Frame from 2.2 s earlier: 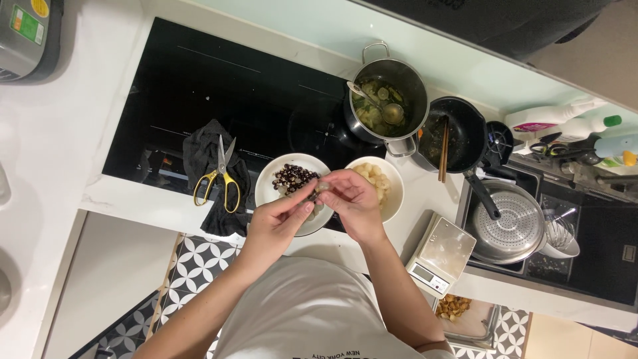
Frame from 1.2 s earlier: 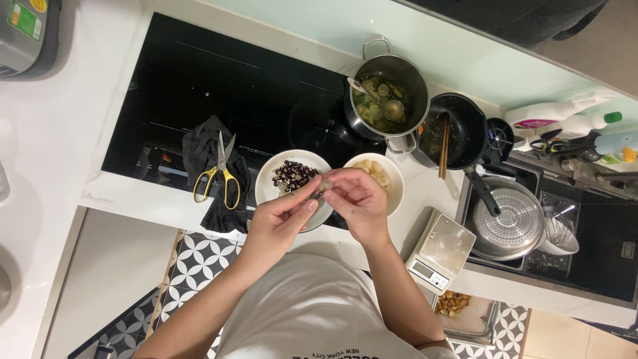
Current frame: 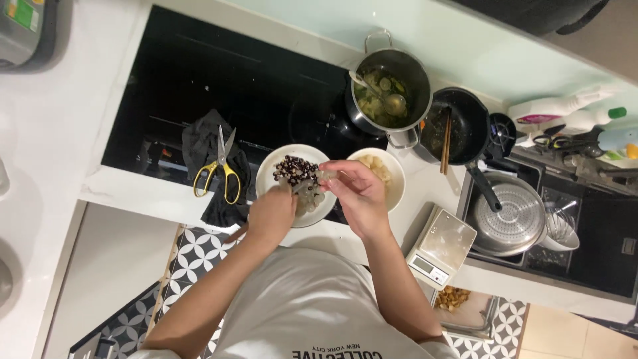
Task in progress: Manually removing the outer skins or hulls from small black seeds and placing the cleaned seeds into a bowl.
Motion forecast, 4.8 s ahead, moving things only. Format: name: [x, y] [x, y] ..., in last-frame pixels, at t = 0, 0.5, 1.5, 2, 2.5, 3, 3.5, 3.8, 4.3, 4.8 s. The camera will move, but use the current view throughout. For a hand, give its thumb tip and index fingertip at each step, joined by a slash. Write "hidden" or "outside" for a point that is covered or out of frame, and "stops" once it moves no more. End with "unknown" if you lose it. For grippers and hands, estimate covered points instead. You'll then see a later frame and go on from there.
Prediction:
thin metal utensil with wooden handle: [251, 223] [300, 202] [299, 200] [296, 199] [299, 199] [286, 233] [298, 201] [300, 199] [296, 198] [281, 202]
peeled translucent longan: [326, 177] [324, 179] [321, 181] [323, 178] [321, 183] [319, 181] [322, 179] [321, 181] [315, 182] [315, 186]
left hand: [296, 196]/[284, 189] [315, 197]/[321, 169] [312, 196]/[317, 170] [310, 190]/[314, 166] [312, 197]/[319, 173] [304, 187]/[317, 172] [313, 191]/[318, 170] [311, 190]/[318, 170] [308, 195]/[310, 173] [302, 193]/[299, 176]
right hand: [334, 182]/[332, 167] [326, 186]/[327, 170] [324, 187]/[323, 172] [325, 183]/[327, 168] [325, 187]/[326, 173] [325, 181]/[320, 168] [326, 185]/[325, 171] [324, 185]/[324, 173] [322, 182]/[321, 169] [324, 180]/[321, 179]

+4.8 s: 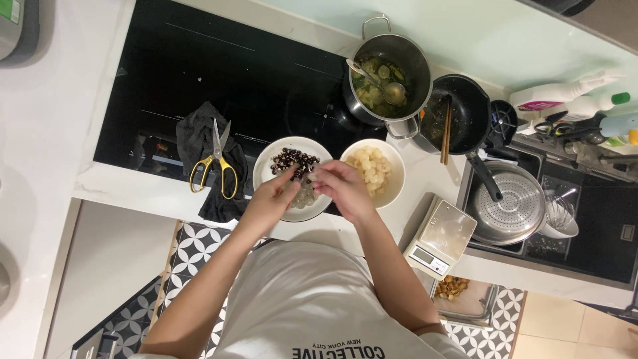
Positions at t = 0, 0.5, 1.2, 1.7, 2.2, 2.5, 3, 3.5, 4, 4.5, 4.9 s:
thin metal utensil with wooden handle: [278, 194] [243, 218] [281, 198] [294, 196] [288, 220] [293, 193] [298, 195] [292, 204] [302, 194] stops
peeled translucent longan: hidden hidden [307, 175] [317, 172] [316, 168] [321, 169] [325, 172] [324, 168] [328, 171] [323, 170] [328, 175]
left hand: [299, 185]/[296, 167] [263, 163]/[267, 185] [289, 188]/[298, 168] [306, 191]/[312, 163] [302, 186]/[310, 162] [301, 184]/[309, 158] [311, 190]/[317, 164] [306, 184]/[313, 156] [315, 191]/[321, 165] [310, 190]/[316, 162] [311, 191]/[320, 170]
right hand: [321, 171]/[318, 170] [292, 188]/[289, 185] [314, 177]/[310, 164] [322, 181]/[324, 168] [319, 176]/[322, 162] [324, 175]/[322, 158] [322, 179]/[325, 164] [330, 173]/[327, 153] [326, 174]/[326, 162] [326, 176]/[323, 156] [329, 181]/[329, 167]

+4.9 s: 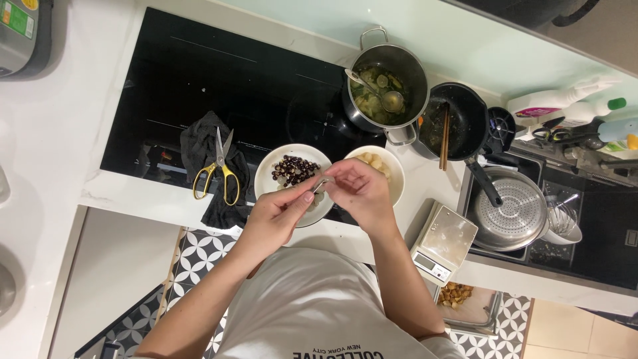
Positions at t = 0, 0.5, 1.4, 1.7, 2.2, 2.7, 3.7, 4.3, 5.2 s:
thin metal utensil with wooden handle: [300, 202] [296, 202] [288, 199] [286, 199] [288, 201] hidden hidden [289, 204] [258, 191]
peeled translucent longan: [327, 181] [315, 185] [308, 183] [307, 188] [308, 187] hidden hidden hidden hidden
left hand: [310, 196]/[320, 176] [304, 201]/[312, 172] [298, 196]/[301, 172] [293, 190]/[295, 170] [301, 194]/[306, 177] [310, 191]/[311, 174] [297, 180]/[296, 199] [299, 208]/[305, 179] [271, 185]/[277, 173]
right hand: [328, 187]/[328, 173] [315, 184]/[313, 181] [308, 183]/[305, 175] [311, 177]/[307, 175] [308, 185]/[305, 181] [335, 191]/[334, 189] [367, 173]/[374, 164] [317, 194]/[314, 178] [360, 189]/[366, 177]

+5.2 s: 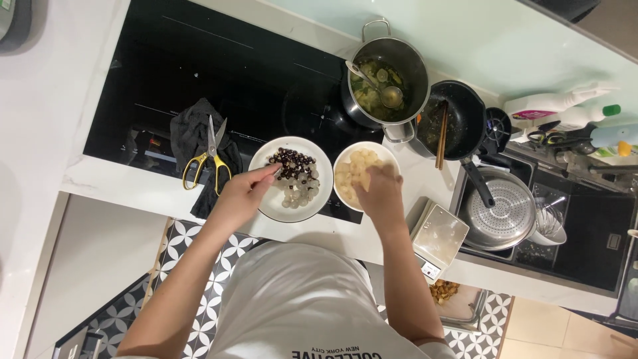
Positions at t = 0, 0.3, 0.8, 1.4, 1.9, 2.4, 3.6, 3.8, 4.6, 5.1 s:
thin metal utensil with wooden handle: [258, 183] [268, 187] [259, 187] [282, 198] [262, 195] [285, 198] [292, 195] [293, 193] [291, 190] [275, 215]
peeled translucent longan: hidden hidden [289, 175] [305, 176] [298, 177] [307, 177] [315, 176] [312, 175] [308, 173] [306, 168]
left hand: [272, 178]/[278, 165] [277, 183]/[280, 175] [269, 183]/[273, 173] [295, 196]/[297, 171] [275, 180]/[273, 158] [298, 196]/[303, 169] [303, 192]/[309, 169] [302, 187]/[306, 166] [302, 186]/[305, 163] [294, 183]/[299, 161]
right hand: [360, 184]/[367, 172] [304, 186]/[297, 175] [288, 181]/[286, 169] [311, 180]/[306, 164] [306, 182]/[302, 170] [313, 184]/[309, 165] [314, 182]/[313, 168] [309, 181]/[310, 166] [311, 172]/[308, 163] [310, 174]/[308, 158]

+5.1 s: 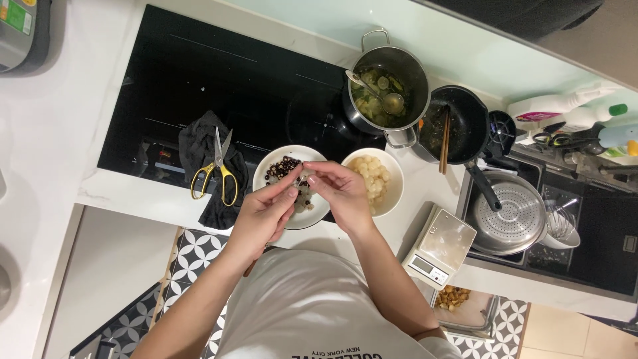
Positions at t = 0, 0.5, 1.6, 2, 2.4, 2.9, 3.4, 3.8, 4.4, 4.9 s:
thin metal utensil with wooden handle: [276, 221] [287, 204] [275, 199] [277, 198] [287, 203] [242, 212] [239, 216] [241, 217] [245, 221] [282, 207]
peeled translucent longan: [307, 176] [310, 186] [310, 183] [318, 183] [308, 188] hidden hidden hidden hidden hidden
peeled translucent longan: hidden hidden hidden hidden hidden hidden hidden hidden [277, 187] [305, 182]
left hand: [294, 190]/[300, 168] [295, 196]/[305, 179] [286, 193]/[279, 175] [293, 195]/[297, 179] [296, 197]/[305, 183] [274, 183]/[267, 190] [256, 178]/[267, 186] [261, 181]/[270, 189] [254, 182]/[269, 187] [294, 202]/[299, 177]
right hand: [310, 181]/[308, 165] [311, 189]/[305, 176] [310, 183]/[309, 177] [317, 185]/[314, 179] [305, 191]/[302, 189] [296, 194]/[294, 192] [292, 194]/[283, 181] [280, 205]/[271, 191] [274, 193]/[278, 185] [309, 191]/[307, 177]

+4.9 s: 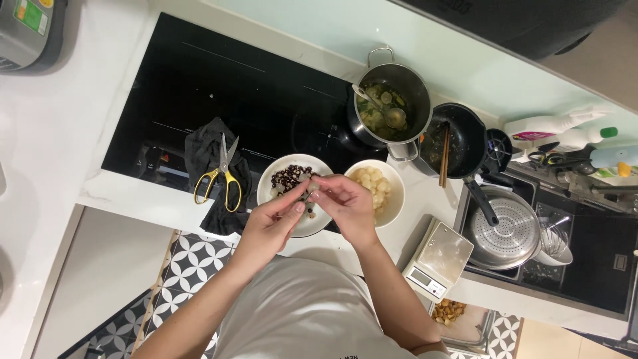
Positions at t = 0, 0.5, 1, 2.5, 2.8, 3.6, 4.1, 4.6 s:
thin metal utensil with wooden handle: [290, 209] [304, 202] [296, 205] [295, 204] [298, 203] [296, 201] [293, 203] [267, 199]
left hand: [302, 205]/[307, 181] [312, 199]/[315, 174] [305, 196]/[312, 177] [305, 199]/[310, 178] [307, 200]/[311, 178] [304, 203]/[311, 178] [305, 199]/[311, 183] [280, 194]/[275, 198]
right hand: [316, 195]/[315, 181] [321, 185]/[325, 179] [326, 180]/[324, 175] [316, 186]/[315, 175] [317, 186]/[316, 176] [319, 187]/[314, 179] [316, 190]/[313, 182] [362, 191]/[369, 178]

